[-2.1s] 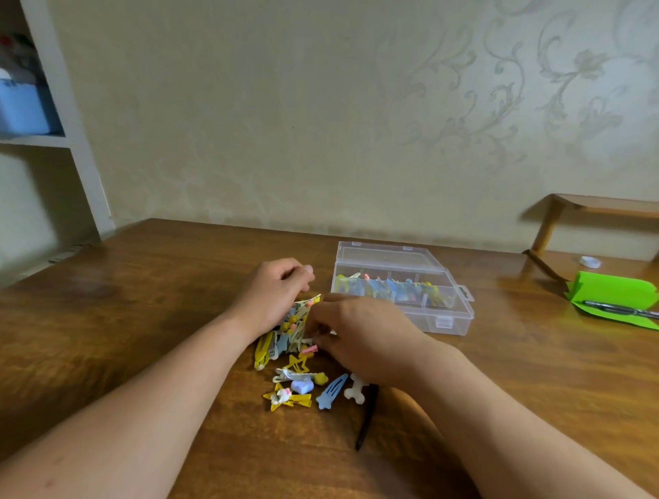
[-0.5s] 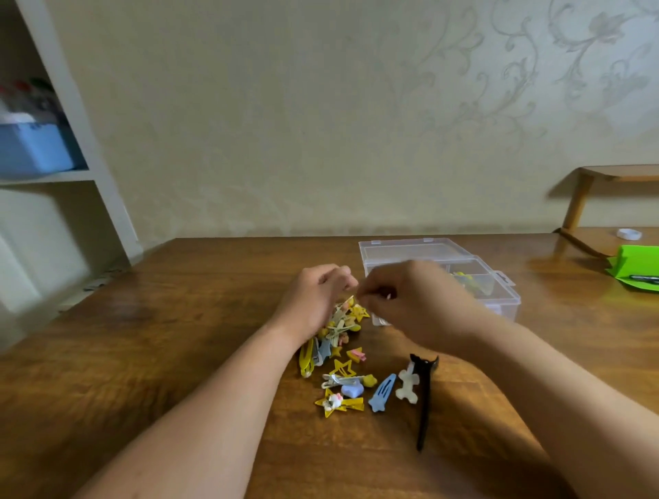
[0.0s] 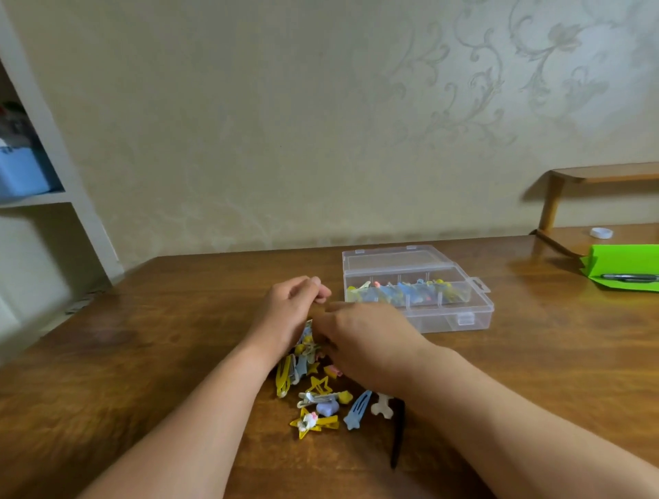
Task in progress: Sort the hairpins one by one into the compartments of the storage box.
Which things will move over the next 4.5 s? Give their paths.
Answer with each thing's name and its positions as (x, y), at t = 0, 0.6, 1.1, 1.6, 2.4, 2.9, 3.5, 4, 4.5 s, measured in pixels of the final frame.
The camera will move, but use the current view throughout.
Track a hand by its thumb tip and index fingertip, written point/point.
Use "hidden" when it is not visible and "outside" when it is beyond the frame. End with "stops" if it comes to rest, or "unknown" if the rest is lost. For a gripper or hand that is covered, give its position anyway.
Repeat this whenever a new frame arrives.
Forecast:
light blue snap clip with star tip: (357, 411) (357, 411) (357, 411) (357, 411) (344, 301) (353, 300) hidden hidden hidden
white bone-shaped hair clip: (383, 405) (383, 405) (383, 405) (383, 405) (383, 405) (383, 405) (383, 405) (376, 394) (343, 346)
left hand: (315, 278)/(331, 294) (332, 294)/(348, 292) (333, 292)/(349, 291) (319, 284)/(336, 286) (331, 286)/(340, 289) (332, 291)/(346, 290) (320, 285)/(335, 291) stops
right hand: (328, 340)/(325, 339) (378, 293)/(377, 285) (371, 302)/(364, 308) (360, 331)/(355, 332) (352, 314)/(359, 314) (357, 306)/(362, 305) (355, 336)/(349, 332) (380, 387)/(364, 381) (350, 349)/(348, 340)

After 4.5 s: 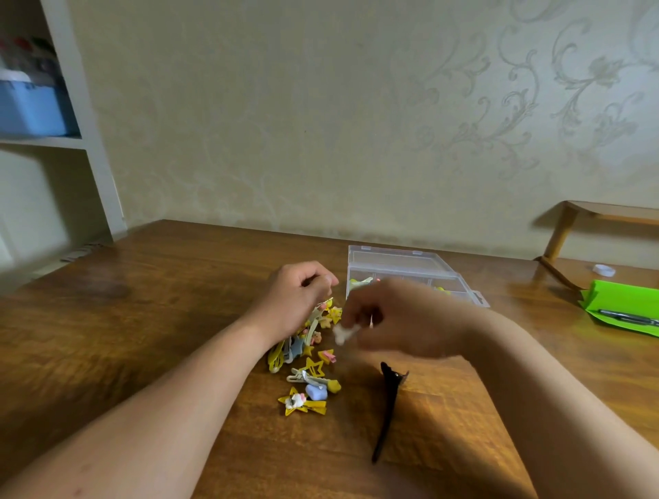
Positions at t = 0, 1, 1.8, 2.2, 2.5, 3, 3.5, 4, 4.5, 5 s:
pale hair clip with yellow knob: (315, 381) (315, 381) (303, 373) (395, 273) (392, 285) (387, 307) (388, 320) stops
small pink and yellow hair clip: (326, 356) (326, 356) (326, 356) (326, 356) (326, 356) (326, 356) (326, 356) (367, 320) (401, 289) hidden
left hand: (326, 276)/(339, 283) (328, 276)/(341, 286) (322, 272)/(335, 282) (324, 277)/(339, 283) (324, 277)/(340, 283) (327, 279)/(343, 285) (328, 277)/(340, 287) (331, 280)/(343, 286) (343, 287)/(358, 294) (342, 285)/(357, 292)
right hand: (348, 338)/(347, 330) (374, 275)/(377, 289) (324, 366)/(316, 361) (411, 283)/(410, 281) (409, 297)/(408, 296) (390, 299)/(394, 310) (357, 287)/(351, 289) (326, 352)/(318, 344) (413, 280)/(406, 283) (403, 298)/(392, 300)

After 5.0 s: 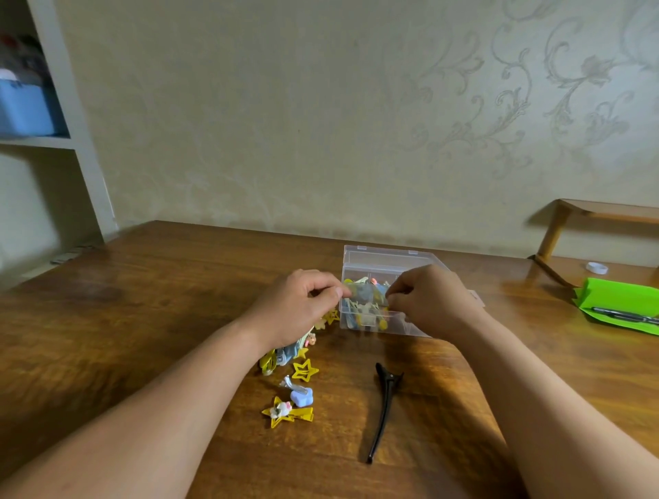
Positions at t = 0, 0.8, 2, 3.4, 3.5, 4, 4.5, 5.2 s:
hair clip with periwinkle ornament: (301, 396) (299, 377) hidden hidden hidden hidden hidden hidden
yellow hollow star clip: (304, 370) (304, 370) (304, 370) (304, 370) (304, 370) (320, 348) (406, 308) hidden
left hand: (336, 285)/(352, 292) (319, 275)/(332, 279) (335, 285)/(349, 288) (309, 268)/(324, 276) (304, 265)/(318, 273) (300, 266)/(316, 274) (304, 271)/(320, 278) (308, 271)/(321, 282)
right hand: (398, 298)/(387, 300) (295, 381)/(292, 373) (374, 291)/(385, 313) (327, 323)/(338, 331) (312, 349)/(321, 345) (325, 340)/(334, 341) (413, 304)/(423, 312) (334, 307)/(336, 312)

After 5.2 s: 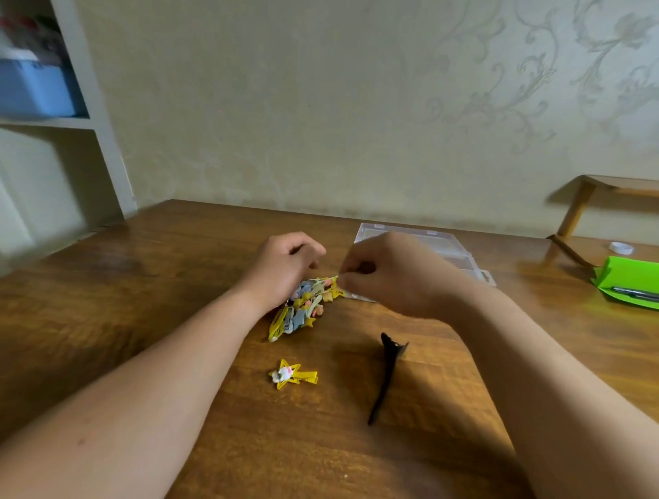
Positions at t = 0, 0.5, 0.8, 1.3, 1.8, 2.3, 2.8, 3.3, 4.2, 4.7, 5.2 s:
yellow star clip with white kitty: (288, 374) (291, 336) (363, 276) (427, 284) hidden hidden hidden hidden hidden hidden hidden
hair clip with small yellow star: (309, 322) (309, 322) (309, 322) (309, 322) (309, 322) (309, 322) (307, 319) (408, 238) hidden hidden hidden
yellow star hair clip: hidden hidden hidden hidden hidden hidden hidden (336, 289) (336, 289) (336, 291) (330, 275)
left hand: (317, 245)/(329, 256) (316, 247)/(328, 255) (314, 245)/(329, 254) (316, 247)/(332, 255) (319, 248)/(333, 256) (324, 244)/(332, 258) (319, 246)/(331, 257) (323, 249)/(336, 255) (326, 251)/(339, 261) (339, 280)/(342, 279) (341, 279)/(338, 278)
right hand: (341, 278)/(342, 283) (309, 334)/(321, 336) (371, 281)/(380, 283) (430, 282)/(446, 288) (424, 275)/(430, 292) (337, 283)/(320, 280) (317, 301)/(297, 295) (420, 232)/(410, 230) (412, 286)/(417, 288) (406, 264)/(409, 266) (392, 255)/(389, 264)

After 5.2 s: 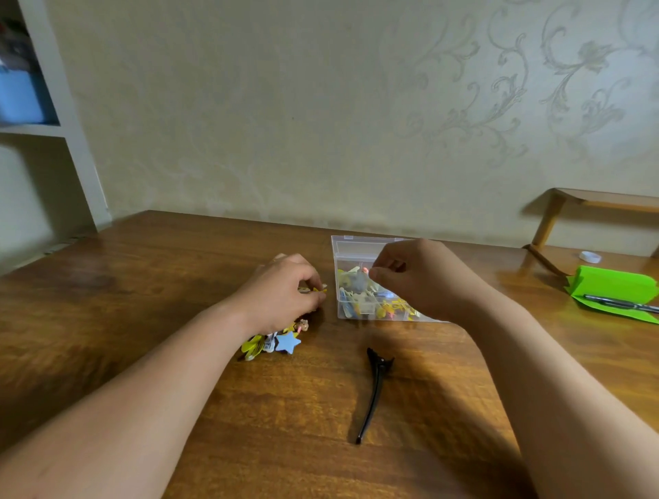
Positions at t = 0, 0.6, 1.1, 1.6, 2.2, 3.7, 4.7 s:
yellow star hair clip: (315, 289) (354, 252) hidden hidden hidden hidden hidden
small pale yellow hair clip: hidden hidden hidden (317, 290) (346, 269) hidden hidden
hair clip with solid blue star: (287, 343) (287, 343) (287, 343) (287, 343) (287, 343) (287, 343) (416, 288)
left hand: (326, 293)/(323, 292) (344, 265)/(347, 260) (347, 297)/(347, 303) (317, 287)/(311, 287) (340, 269)/(343, 275) (301, 263)/(304, 277) (335, 279)/(318, 296)
right hand: (377, 268)/(374, 277) (364, 258)/(366, 261) (415, 288)/(403, 292) (394, 268)/(384, 272) (354, 263)/(355, 260) (303, 317)/(307, 311) (407, 281)/(411, 287)

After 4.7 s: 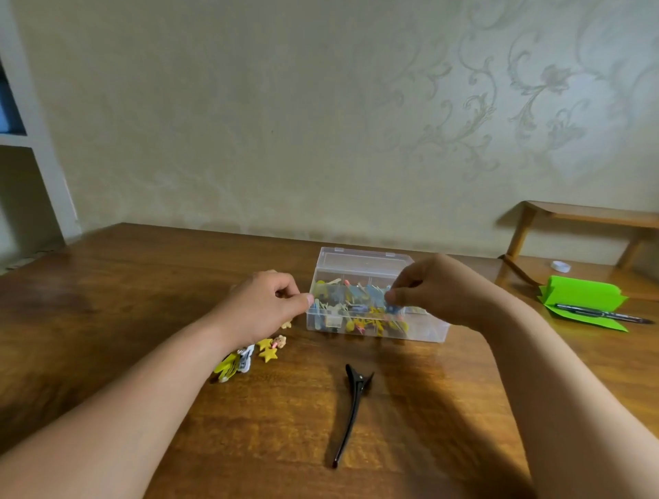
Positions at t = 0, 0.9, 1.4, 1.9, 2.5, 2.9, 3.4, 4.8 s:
left hand: (313, 293)/(296, 311) (267, 271)/(278, 283) (259, 265)/(272, 274) (260, 269)/(274, 278) (255, 267)/(266, 281) (255, 264)/(269, 275) (311, 286)/(317, 294) (263, 260)/(276, 270)
right hand: (386, 295)/(389, 301) (294, 295)/(280, 292) (286, 301)/(288, 296) (286, 299)/(289, 298) (290, 292)/(286, 293) (285, 307)/(277, 299) (377, 285)/(372, 284) (286, 308)/(277, 306)

